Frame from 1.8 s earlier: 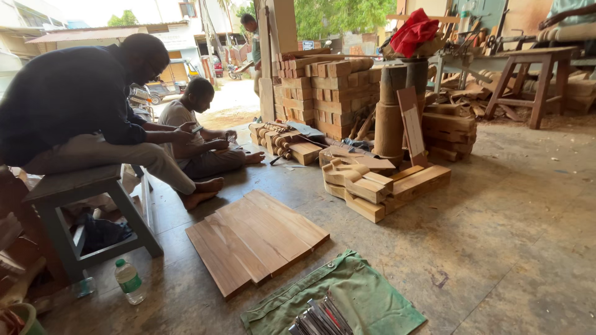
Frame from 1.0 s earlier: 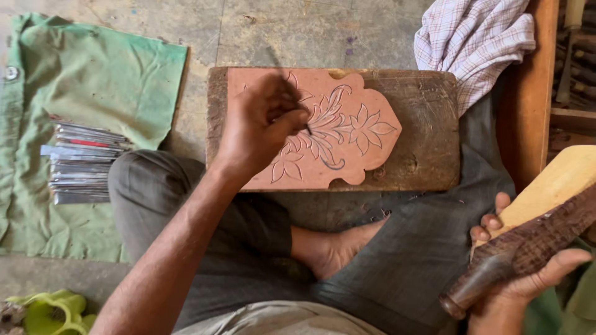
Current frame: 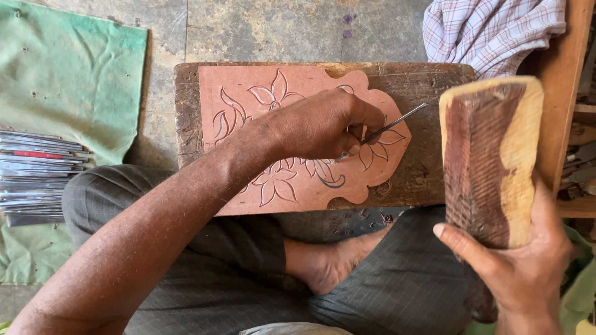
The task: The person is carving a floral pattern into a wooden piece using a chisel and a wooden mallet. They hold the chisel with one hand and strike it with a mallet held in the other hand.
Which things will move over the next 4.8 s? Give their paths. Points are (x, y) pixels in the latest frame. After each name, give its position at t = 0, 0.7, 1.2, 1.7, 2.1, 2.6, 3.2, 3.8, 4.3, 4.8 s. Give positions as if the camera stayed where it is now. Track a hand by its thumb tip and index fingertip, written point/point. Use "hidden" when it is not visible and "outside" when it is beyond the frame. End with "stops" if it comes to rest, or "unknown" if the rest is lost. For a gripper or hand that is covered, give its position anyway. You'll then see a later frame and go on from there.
thin metal chisel: (384, 130) (380, 133) (383, 142) (386, 153) (384, 162) (380, 173) (330, 150) (273, 125) (290, 130) (287, 115)
two-tone wooden mallet: (489, 186) (525, 139) (524, 162) (501, 185) (465, 203) (457, 222) (429, 234) (403, 134) (293, 66) (255, 31)
left hand: (352, 144)/(365, 141) (350, 149)/(358, 145) (356, 148)/(362, 149) (361, 161)/(365, 161) (360, 159)/(360, 164) (357, 166)/(362, 172) (343, 129)/(345, 130) (297, 132)/(286, 127) (300, 131)/(293, 125) (301, 124)/(292, 123)
right hand: (445, 223)/(496, 165) (451, 191)/(542, 132) (443, 205)/(537, 158) (428, 221)/(513, 181) (417, 230)/(495, 197) (401, 243)/(472, 217) (383, 255)/(434, 222) (411, 181)/(432, 110) (351, 97)/(281, 27) (329, 78)/(239, 1)

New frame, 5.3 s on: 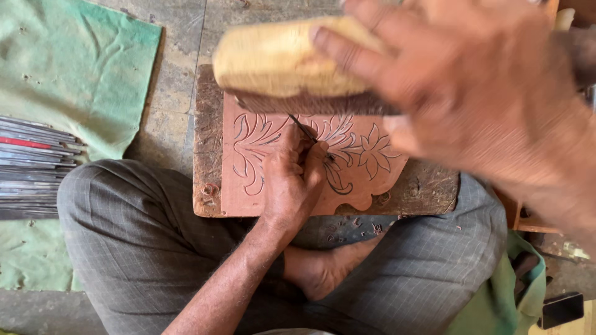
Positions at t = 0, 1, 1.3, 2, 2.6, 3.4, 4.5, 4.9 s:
thin metal chisel: (309, 136) (317, 132) (323, 133) (330, 130) (299, 134) (317, 149) (323, 138) (329, 136)
two-tone wooden mallet: (340, 67) (361, 65) (371, 71) (413, 63) (436, 76) (405, 97) (397, 72) (401, 72)
left hand: (320, 144)/(314, 141) (328, 144)/(320, 141) (331, 144)/(323, 141) (337, 147)/(332, 141) (319, 154)/(314, 143) (329, 159)/(322, 153) (332, 153)/(329, 148) (335, 153)/(333, 143)
right hand: (389, 108)/(340, 38) (393, 106)/(371, 23) (405, 112)/(377, 25) (418, 111)/(406, 28) (440, 131)/(442, 34) (418, 155)/(407, 62) (416, 120)/(401, 44) (432, 121)/(417, 44)

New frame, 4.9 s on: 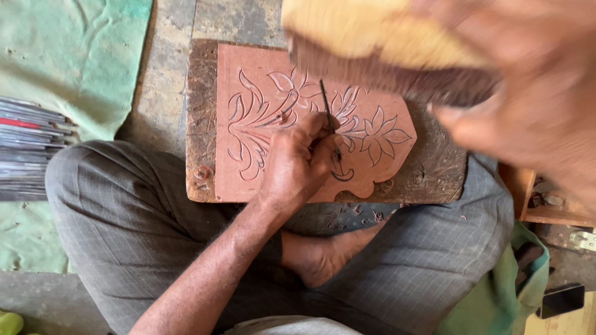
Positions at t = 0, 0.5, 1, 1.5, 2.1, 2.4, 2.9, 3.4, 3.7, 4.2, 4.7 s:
thin metal chisel: (330, 118) (337, 118) (345, 120) (346, 119) (340, 118) (337, 120) (327, 124) (313, 187) (304, 174) (291, 154) (278, 134)
two-tone wooden mallet: (410, 47) (446, 51) (456, 60) (454, 71) (456, 52) (467, 46) (426, 58) (469, 85) (521, 177) (521, 235) (464, 158)
left hand: (335, 136)/(333, 126) (337, 139)/(339, 127) (339, 140)/(342, 131) (338, 139)/(342, 134) (334, 142)/(337, 135) (333, 143)/(335, 136) (333, 144)/(331, 141) (331, 198)/(325, 192) (352, 221)/(359, 201) (363, 224)/(367, 212) (299, 132)/(288, 130)
right hand: (440, 103)/(430, 13) (438, 113)/(448, 7) (448, 120)/(467, 20) (445, 127)/(461, 32) (437, 120)/(448, 18) (433, 116)/(445, 19) (419, 123)/(406, 19) (449, 148)/(503, 40) (480, 219)/(525, 160) (492, 266)/(506, 235) (437, 203)/(489, 135)

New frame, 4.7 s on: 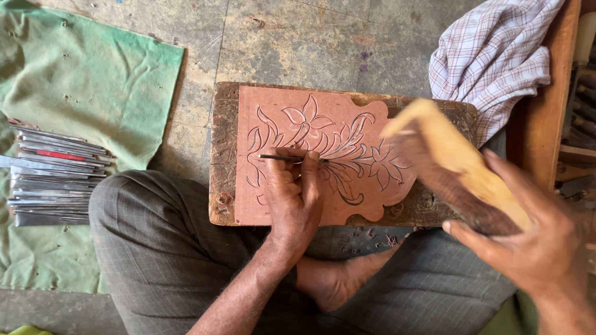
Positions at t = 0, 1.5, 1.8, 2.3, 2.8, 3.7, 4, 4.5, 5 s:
thin metal chisel: (294, 159) (302, 154) (301, 147) (302, 141) (306, 137) (310, 131) (316, 128) (329, 146) (334, 240)
two-tone wooden mallet: (470, 177) (301, 86) (304, 83) (314, 66) (324, 63) (334, 54) (358, 53) (415, 75) (541, 260)
left hand: (314, 157)/(304, 155) (316, 150)/(309, 155) (315, 147)/(309, 148) (316, 145)/(309, 144) (319, 143)/(311, 141) (325, 140)/(317, 139) (327, 139)/(320, 137) (343, 162)/(334, 159) (343, 260)/(338, 246)
right hand: (448, 221)/(492, 155) (341, 112)/(291, 70) (340, 112)/(293, 68) (367, 124)/(301, 50) (359, 124)/(309, 42) (360, 126)/(328, 30) (385, 113)/(341, 32) (424, 140)/(417, 36) (517, 283)/(512, 271)

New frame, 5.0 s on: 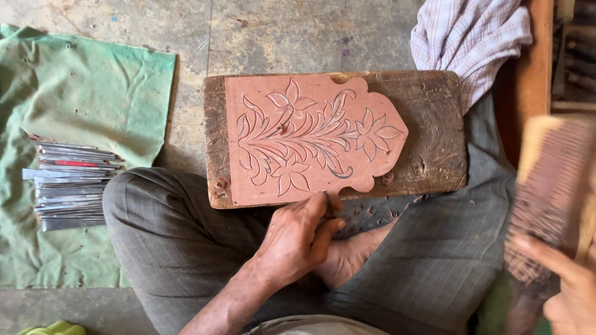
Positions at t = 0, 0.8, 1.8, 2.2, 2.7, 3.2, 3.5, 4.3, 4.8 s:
thin metal chisel: (328, 207) (309, 192) (296, 143) (352, 120) (350, 117) (350, 122) (352, 122) (363, 121) (372, 131)
two-tone wooden mallet: (549, 214) (519, 262) (516, 257) (519, 249) (493, 189) (449, 86) (440, 93) (450, 96) (466, 118)
left hand: (338, 225)/(332, 211) (326, 211)/(321, 203) (315, 150)/(305, 142) (351, 139)/(348, 123) (350, 138)/(345, 124) (348, 141)/(342, 134) (345, 139)/(345, 133) (350, 141)/(350, 137) (355, 145)/(360, 143)
right hand: (526, 239)/(522, 230) (543, 252)/(523, 237) (537, 252)/(518, 237) (532, 251)/(519, 232) (460, 221)/(507, 180) (430, 136)/(469, 52) (434, 134)/(464, 58) (444, 140)/(475, 61) (448, 159)/(495, 88)

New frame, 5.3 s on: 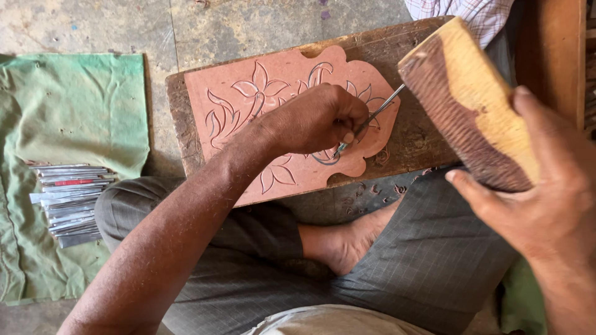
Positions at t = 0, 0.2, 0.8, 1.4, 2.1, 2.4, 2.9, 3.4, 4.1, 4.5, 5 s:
thin metal chisel: (370, 119) (373, 122) (378, 135) (384, 147) (382, 159) (383, 165) (366, 170) (291, 119) (296, 151) (301, 164) (299, 141)
two-tone wooden mallet: (480, 119) (509, 118) (474, 161) (491, 193) (477, 201) (468, 203) (446, 212) (471, 173) (364, 101) (316, 107) (301, 74)
left hand: (347, 130)/(346, 132) (351, 137)/(349, 135) (354, 141)/(355, 144) (356, 150)/(363, 154) (354, 154)/(352, 156) (352, 157)/(349, 162) (342, 158)/(337, 156) (306, 127)/(294, 116) (317, 151)/(310, 148) (312, 154)/(306, 138) (310, 139)/(305, 139)
right hand: (452, 166)/(516, 92) (452, 177)/(524, 101) (431, 203)/(514, 141) (421, 220)/(506, 181) (408, 224)/(503, 192) (400, 223)/(482, 194) (392, 232)/(462, 197) (415, 207)/(482, 152) (407, 151)/(367, 78) (348, 118)/(295, 87) (362, 84)/(288, 42)

